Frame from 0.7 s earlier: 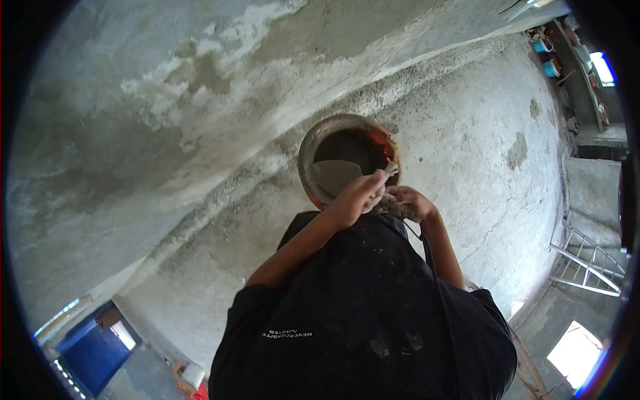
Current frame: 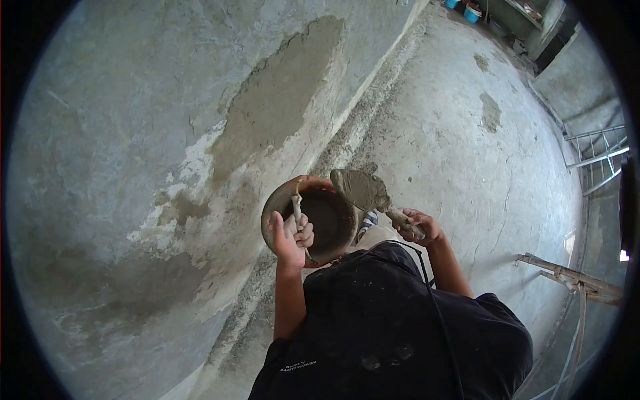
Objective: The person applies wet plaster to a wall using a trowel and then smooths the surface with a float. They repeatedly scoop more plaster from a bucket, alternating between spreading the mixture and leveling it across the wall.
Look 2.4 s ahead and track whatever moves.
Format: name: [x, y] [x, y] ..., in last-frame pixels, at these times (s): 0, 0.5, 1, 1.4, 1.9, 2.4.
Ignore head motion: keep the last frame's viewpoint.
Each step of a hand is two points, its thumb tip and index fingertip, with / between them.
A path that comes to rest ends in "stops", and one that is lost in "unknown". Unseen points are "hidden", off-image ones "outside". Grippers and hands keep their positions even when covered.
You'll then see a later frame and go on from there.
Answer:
orange plaster bucket: [310, 221] [313, 207] [331, 161] [337, 153] [330, 153] [329, 144]
pointed plastering trowel: [372, 196] [375, 160] [374, 89] [349, 66] [329, 68] [328, 63]
left hand: [271, 211]/[303, 224] [266, 193]/[298, 207] [290, 161]/[308, 172] [292, 156]/[311, 167] [293, 153]/[310, 164] [293, 144]/[309, 156]
right hand: [412, 220]/[395, 217] [409, 196]/[393, 184] [380, 115]/[375, 111] [349, 83]/[352, 82] [328, 88]/[339, 79] [326, 86]/[339, 76]

